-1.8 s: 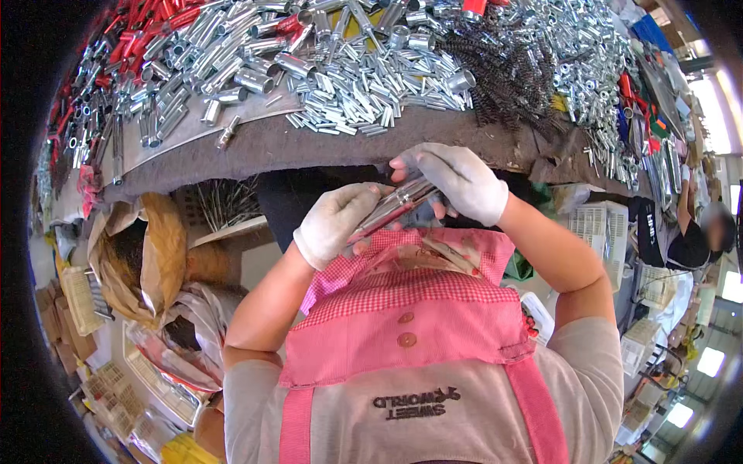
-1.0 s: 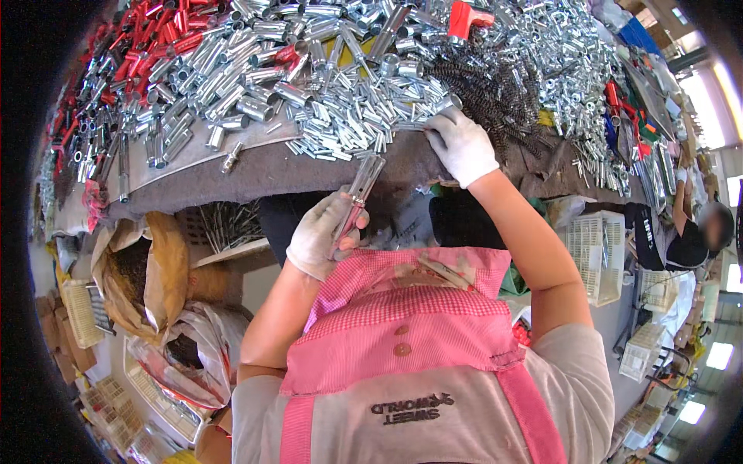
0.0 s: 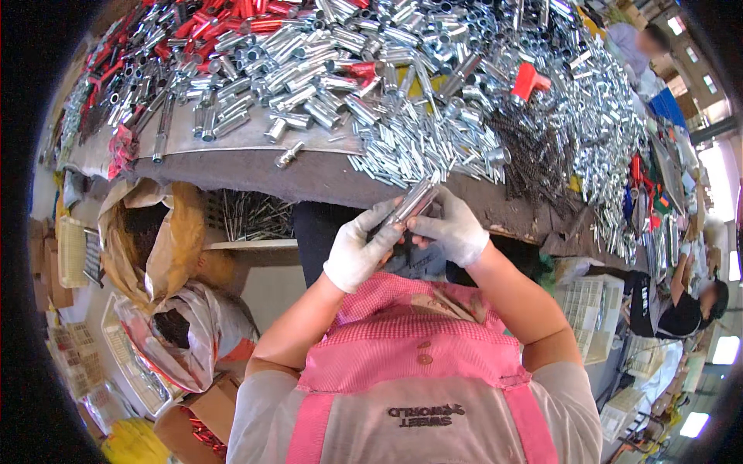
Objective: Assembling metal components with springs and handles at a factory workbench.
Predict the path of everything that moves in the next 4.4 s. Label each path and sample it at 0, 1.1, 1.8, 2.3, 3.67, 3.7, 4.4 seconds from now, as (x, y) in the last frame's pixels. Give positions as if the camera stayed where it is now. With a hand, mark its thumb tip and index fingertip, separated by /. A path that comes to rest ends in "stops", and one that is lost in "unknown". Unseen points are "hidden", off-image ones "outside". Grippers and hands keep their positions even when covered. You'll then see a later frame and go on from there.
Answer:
long steel outer tube: (409, 205) (427, 241) (460, 259) hidden hidden hidden hidden
red sleeve: (361, 71) (476, 228) (494, 260) (476, 243) (452, 226) (449, 225) (434, 275)
red pistol-grip handle: (527, 79) (527, 79) (527, 79) (527, 79) (527, 79) (525, 79) (514, 260)
dark coil spring: hidden hidden hidden (553, 191) (475, 203) (474, 202) (467, 274)
left hand: (399, 224)/(401, 203) (431, 274)/(422, 239) (452, 280)/(448, 244) (479, 269)/(479, 245) (466, 253)/(457, 230) (464, 251)/(455, 232) (439, 298)/(435, 275)
right hand: (408, 219)/(411, 204) (477, 243)/(471, 216) (501, 277)/(500, 242) (561, 202)/(566, 189) (537, 113)/(529, 83) (541, 91)/(536, 57) (517, 284)/(511, 257)

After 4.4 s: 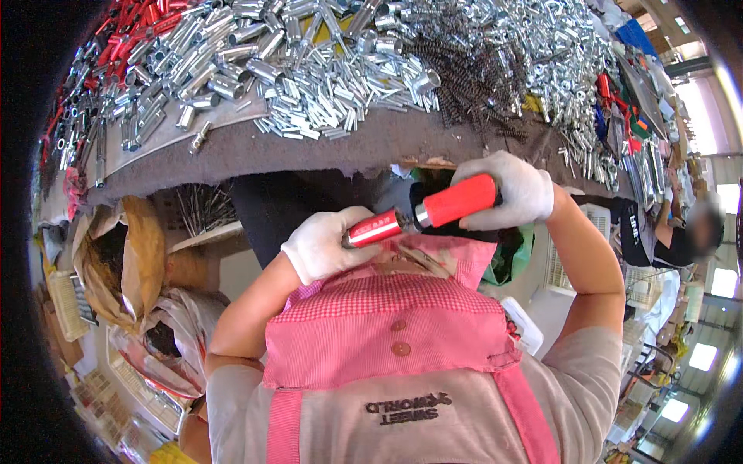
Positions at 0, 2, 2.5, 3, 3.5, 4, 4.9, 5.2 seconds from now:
long steel outer tube: hidden (299, 119) (342, 88) (400, 157) (395, 189) (370, 171) (411, 209) (413, 208)
red sleeve: (374, 229) (390, 181) (392, 142) (386, 191) (366, 202) (347, 213) hidden hidden
red pistol-grip handle: (461, 198) (444, 224) (439, 190) (367, 237) (287, 207) (318, 255) (289, 221) (291, 225)
stepped steel nozzle: hidden hidden hidden (532, 95) (442, 169) (400, 130) (478, 190) (475, 189)
knurled steel cap: (427, 81) (427, 81) (427, 81) (427, 81) (427, 81) (465, 50) (454, 197) (452, 197)
left hand: (381, 253)/(375, 228) (308, 79)/(343, 68) (326, 76)/(360, 76) (391, 168)/(403, 153) (387, 204)/(398, 177) (364, 182)/(380, 179) (404, 228)/(412, 207) (406, 226)/(410, 206)
right hand: (468, 226)/(458, 195) (432, 217)/(400, 205) (455, 200)/(437, 163) (539, 111)/(539, 99) (458, 171)/(449, 167) (473, 62)/(462, 33) (481, 180)/(468, 133) (473, 202)/(461, 133)

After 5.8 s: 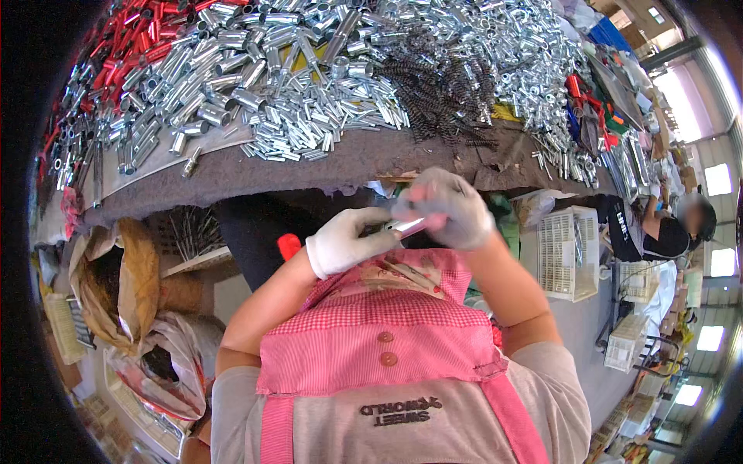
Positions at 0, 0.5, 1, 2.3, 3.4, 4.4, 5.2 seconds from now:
long steel outer tube: (383, 232) (287, 204) (366, 255) hidden hidden hidden (502, 372)
red sleeve: hidden (354, 242) (379, 262) hidden hidden hidden (506, 359)
red pistol-grip handle: (290, 246) (414, 279) (389, 268) hidden (382, 232) (516, 346) (524, 346)
knurled steel cap: (412, 223) (223, 169) hidden hidden hidden hidden hidden
assembled red-handled tool: hidden hidden hidden hidden hidden (479, 366) (471, 341)
left hand: (394, 240)/(400, 222) (203, 140)/(224, 118) (364, 254)/(362, 247) (372, 223)/(368, 222) (359, 224)/(367, 222) (245, 124)/(258, 123) (228, 107)/(231, 103)
right hand: (426, 193)/(404, 186) (399, 295)/(388, 249) (392, 279)/(395, 262) (373, 258)/(376, 249) (382, 253)/(380, 241) (494, 357)/(496, 356) (486, 332)/(488, 328)

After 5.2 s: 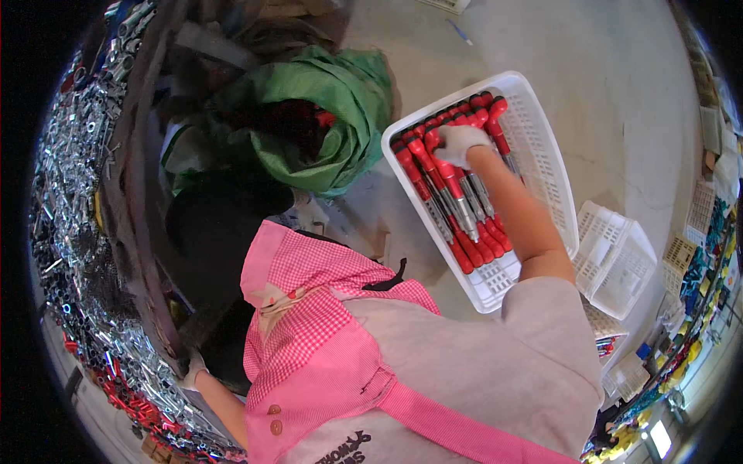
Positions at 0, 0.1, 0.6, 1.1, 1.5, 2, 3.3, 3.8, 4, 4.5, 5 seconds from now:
assembled red-handled tool: (448, 176) (436, 185) (420, 148) (431, 146) (442, 146) hidden hidden hidden hidden hidden hidden
slotted steel inner tube: hidden hidden hidden hidden hidden hidden (114, 331) (118, 343) (141, 361) (165, 387) (181, 411)
short steel plunger: hidden hidden hidden hidden hidden hidden hidden (134, 364) (160, 370) (178, 393) (185, 410)
left hand: (170, 370)/(169, 360) (169, 370)/(168, 357) (172, 372)/(172, 360) (170, 369)/(169, 357) (169, 355)/(169, 343) (178, 375)/(171, 355) (137, 345)/(136, 339) (140, 368)/(127, 361) (162, 378)/(151, 367) (184, 403)/(177, 393) (188, 415)/(179, 405)
right hand: (445, 153)/(447, 138) (421, 158)/(427, 145) (412, 155)/(428, 135) (416, 160)/(434, 146) (452, 137)/(479, 130) (468, 67)/(475, 55) (113, 323)/(108, 320) (112, 335)/(109, 332) (129, 354)/(126, 350) (158, 383)/(153, 382) (178, 415)/(168, 408)

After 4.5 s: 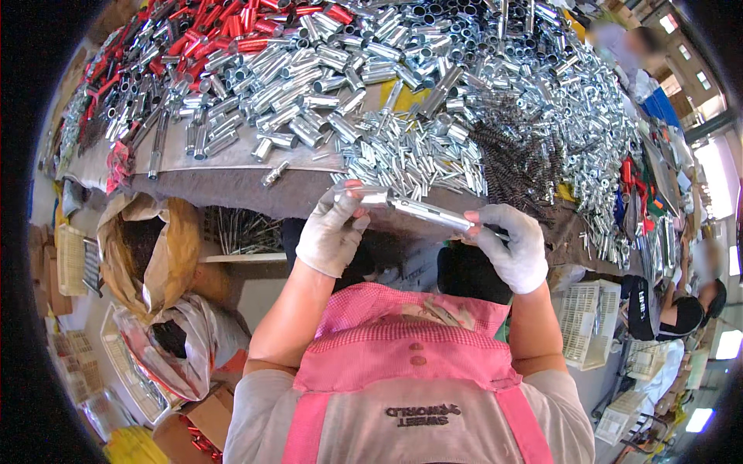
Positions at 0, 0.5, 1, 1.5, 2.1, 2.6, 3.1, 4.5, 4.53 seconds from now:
slotted steel inner tube: (432, 215) (369, 211) (310, 207) (349, 208) (378, 233) (367, 210) (411, 236) hidden hidden
short steel plunger: (371, 197) (336, 194) (295, 166) (362, 177) (399, 220) (380, 188) hidden hidden hidden
long steel outer tube: (440, 92) (440, 92) (440, 92) (440, 92) (440, 92) (445, 72) (473, 209) (398, 223) (399, 222)
left hand: (349, 197)/(357, 183) (320, 193)/(347, 185) (308, 204)/(321, 188) (343, 210)/(352, 191) (368, 241)/(373, 234) (352, 214)/(361, 214) (397, 235)/(394, 231) (383, 219)/(398, 219) (385, 219)/(400, 219)
right hand: (469, 232)/(470, 220) (401, 229)/(399, 200) (360, 131)/(365, 104) (418, 150)/(394, 131) (401, 199)/(383, 185) (458, 92)/(453, 75) (499, 211)/(489, 197) (437, 207)/(435, 199) (430, 212)/(429, 203)

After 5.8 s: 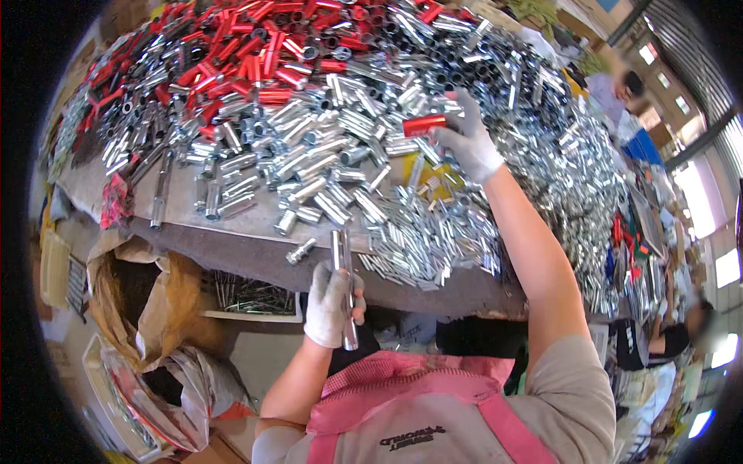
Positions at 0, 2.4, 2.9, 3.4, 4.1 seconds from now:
long steel outer tube: (345, 288) (532, 339) (494, 323) (491, 324) (480, 325)
red sleeve: (424, 125) (509, 311) (496, 289) (496, 289) (489, 287)
dark coil spring: hidden (522, 286) (512, 260) (511, 260) (505, 258)
left hand: (340, 270)/(344, 274) (513, 326)/(501, 311) (501, 303)/(479, 287) (498, 305)/(479, 287) (490, 298)/(474, 283)
right hand: (437, 131)/(446, 101) (504, 351)/(505, 349) unknown

